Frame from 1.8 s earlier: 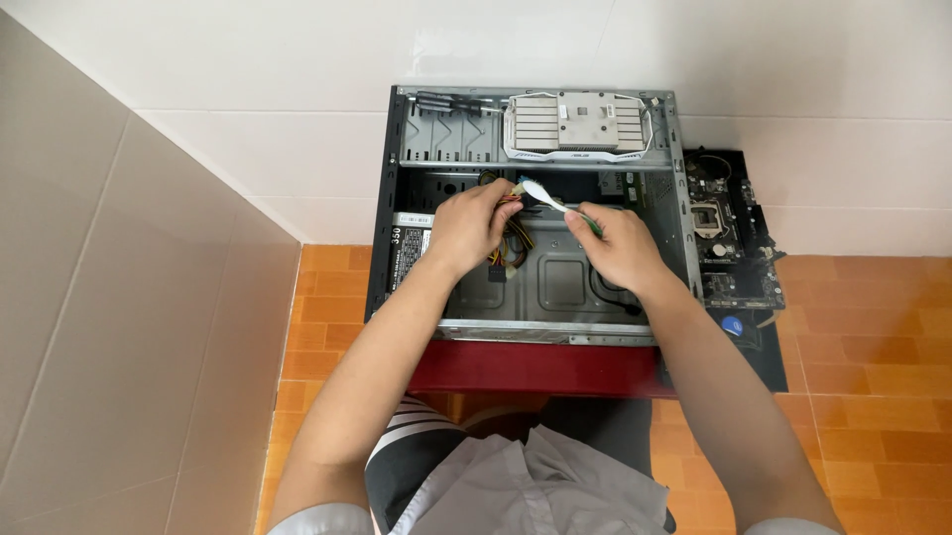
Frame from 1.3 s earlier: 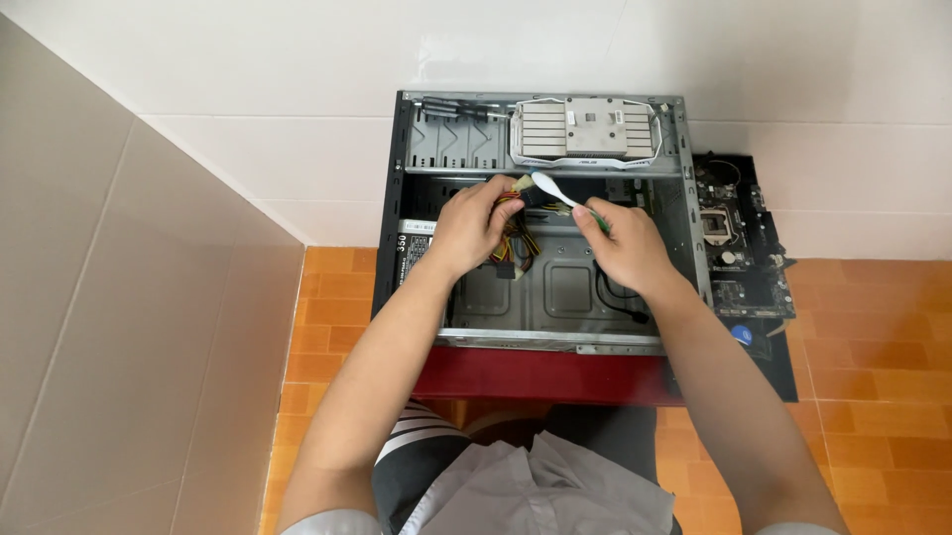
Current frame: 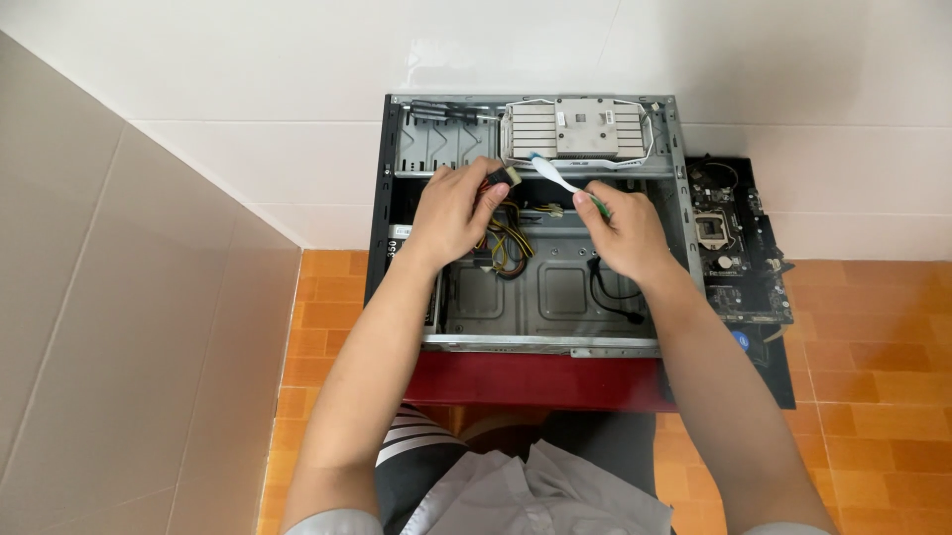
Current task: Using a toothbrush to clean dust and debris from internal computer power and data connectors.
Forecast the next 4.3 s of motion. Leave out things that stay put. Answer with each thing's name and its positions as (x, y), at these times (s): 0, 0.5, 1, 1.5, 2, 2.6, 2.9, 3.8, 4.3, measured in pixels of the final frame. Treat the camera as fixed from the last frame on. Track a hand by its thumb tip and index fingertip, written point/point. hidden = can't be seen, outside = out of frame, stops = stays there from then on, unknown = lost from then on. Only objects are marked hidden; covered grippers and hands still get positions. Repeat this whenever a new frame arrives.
white and green toothbrush: (571, 189) (572, 182) (575, 179) (560, 205) (561, 207) (561, 207) (561, 207) (568, 205) (559, 208)
left hand: (507, 189)/(502, 177) (497, 175)/(498, 161) (508, 194)/(505, 181) (515, 206)/(504, 196) (515, 208)/(515, 194) (516, 205)/(514, 197) stops
right hand: (582, 195)/(592, 227) (583, 189)/(590, 223) (582, 187)/(590, 218) (571, 212)/(579, 247) (572, 208)/(588, 251) (572, 213)/(586, 251) (571, 212)/(590, 254) (577, 207)/(588, 250) (571, 210)/(579, 249)

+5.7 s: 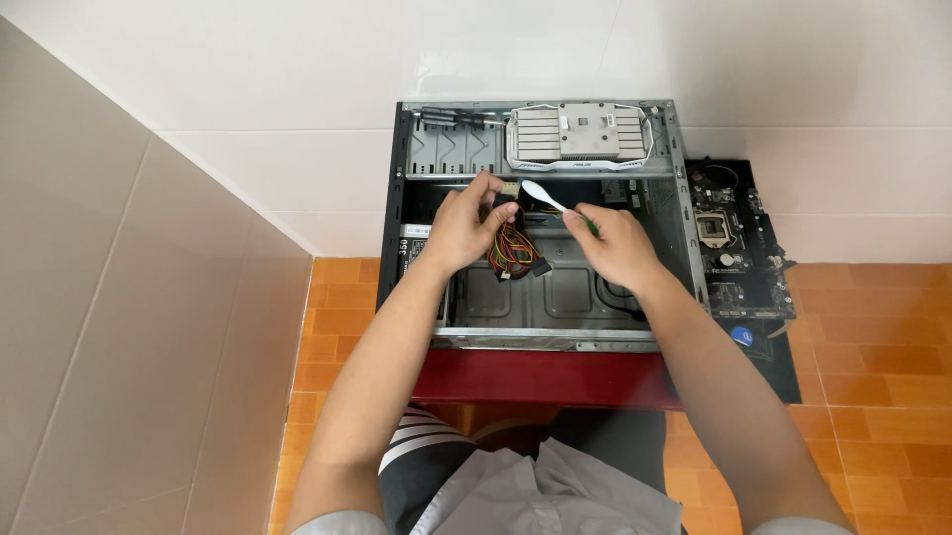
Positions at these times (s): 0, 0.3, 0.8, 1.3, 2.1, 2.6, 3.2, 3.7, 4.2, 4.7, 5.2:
white and green toothbrush: (562, 208) (562, 209) (563, 207) (559, 210) (557, 216) (560, 210) (583, 192) (589, 194) (589, 201) (560, 217) (555, 221)
bundle of multicolored power cables with connectors: (512, 247) (513, 248) (512, 247) (512, 249) (519, 271) (525, 265) (538, 262) (538, 258) (545, 254) (540, 268) (533, 271)
left hand: (519, 207)/(506, 196) (520, 208)/(511, 199) (510, 204)/(513, 192) (513, 205)/(519, 194) (537, 244)/(540, 227) (531, 239)/(536, 222) (529, 276)/(514, 231) (514, 298)/(505, 253) (524, 274)/(515, 253) (531, 252)/(533, 244) (537, 239)/(538, 236)
right hand: (571, 211)/(588, 250) (569, 211)/(588, 250) (572, 212)/(590, 248) (571, 213)/(586, 251) (555, 237)/(572, 243) (563, 229)/(578, 244) (583, 217)/(597, 234) (586, 212)/(601, 233) (586, 215)/(606, 234) (573, 237)/(597, 250) (569, 246)/(592, 258)

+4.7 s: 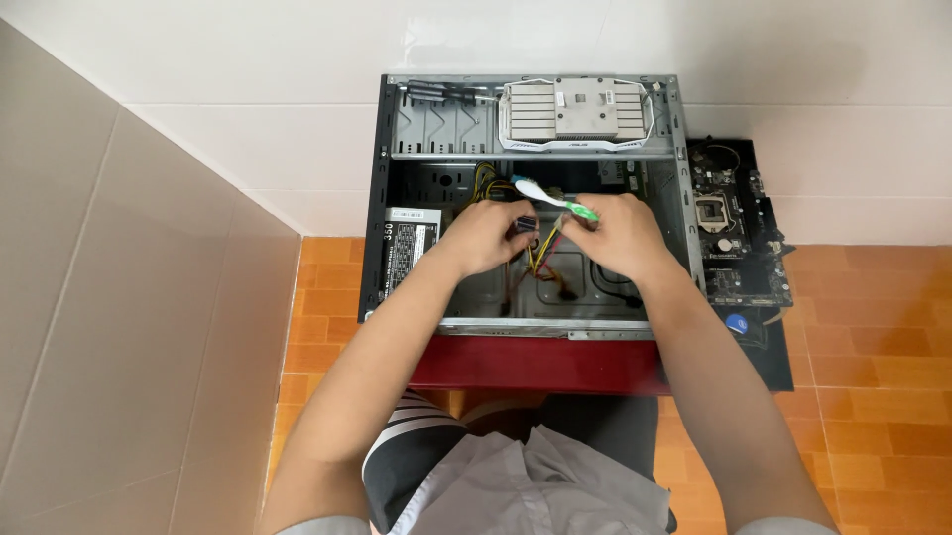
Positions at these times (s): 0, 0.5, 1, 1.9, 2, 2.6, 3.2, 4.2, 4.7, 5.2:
bundle of multicolored power cables with connectors: (535, 256) (529, 258) (518, 262) (517, 265) (515, 267) (515, 266) (513, 267) (506, 258) stops
left hand: (526, 238)/(528, 230) (532, 225)/(534, 222) (528, 212)/(528, 216) (528, 224)/(522, 224) (528, 224)/(521, 225) (528, 220)/(514, 227) (527, 220)/(514, 227) (511, 199)/(506, 209) (513, 200)/(506, 203) (508, 194)/(507, 181)
right hand: (569, 224)/(594, 237) (566, 232)/(589, 245) (563, 222)/(591, 236) (557, 225)/(587, 240) (558, 225)/(586, 242) (555, 229)/(583, 246) (554, 232)/(583, 248) (568, 201)/(574, 237) stops

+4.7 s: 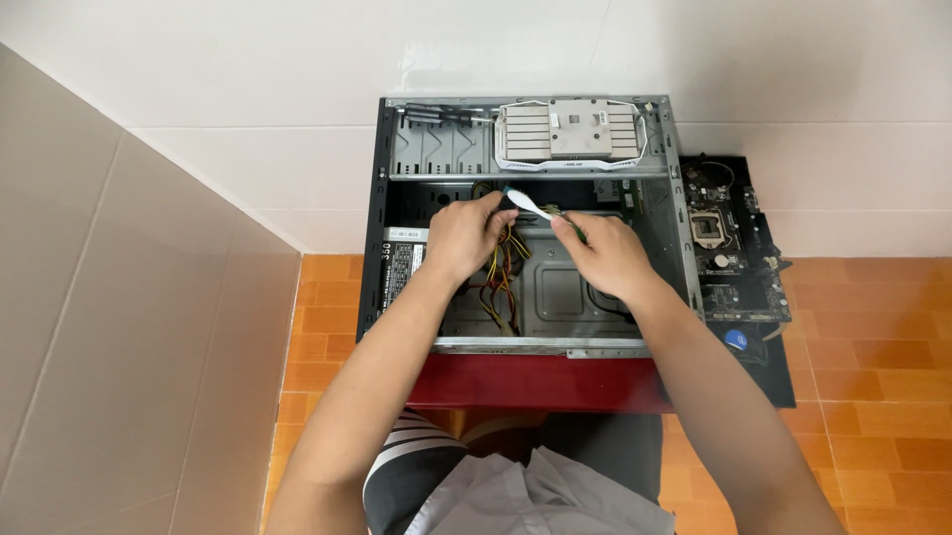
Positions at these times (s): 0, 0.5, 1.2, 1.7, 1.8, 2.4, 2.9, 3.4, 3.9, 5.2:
left hand: (509, 214)/(502, 216) (504, 208)/(503, 195) (507, 207)/(503, 191) (507, 204)/(499, 187) (507, 205)/(500, 190) (497, 201)/(494, 179) (510, 211)/(502, 230) (508, 215)/(496, 210) (508, 216)/(496, 218) (530, 245)/(517, 240)
right hand: (559, 215)/(566, 250) (559, 214)/(569, 248) (559, 214)/(571, 248) (557, 213)/(570, 247) (556, 215)/(567, 247) (556, 215)/(569, 247) (553, 221)/(565, 251) (553, 221)/(570, 254) (553, 220)/(572, 255) (547, 229)/(547, 238)

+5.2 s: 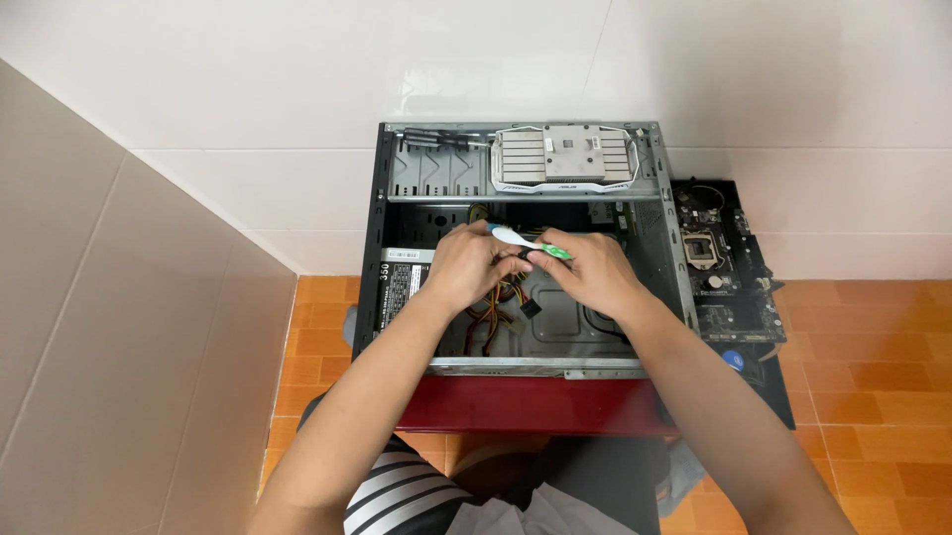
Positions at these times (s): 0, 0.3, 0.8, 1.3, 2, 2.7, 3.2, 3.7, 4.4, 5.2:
white and green toothbrush: (531, 245) (544, 226) (552, 216) (540, 231) (548, 223) (539, 234) (537, 233) (544, 222) (538, 230) (533, 235)
left hand: (525, 266)/(513, 261) (521, 258)/(518, 252) (506, 231)/(505, 250) (493, 220)/(498, 235) (493, 221)/(499, 236) (488, 218)/(498, 230) (481, 219)/(497, 227) (490, 221)/(499, 221) (494, 225)/(497, 233) (499, 223)/(489, 250)
right hand: (542, 250)/(541, 259) (549, 238)/(550, 245) (557, 226)/(560, 251) (554, 235)/(567, 269) (562, 225)/(565, 258) (554, 236)/(570, 270) (551, 233)/(568, 267) (556, 227)/(565, 257) (552, 233)/(559, 264) (549, 239)/(558, 268)

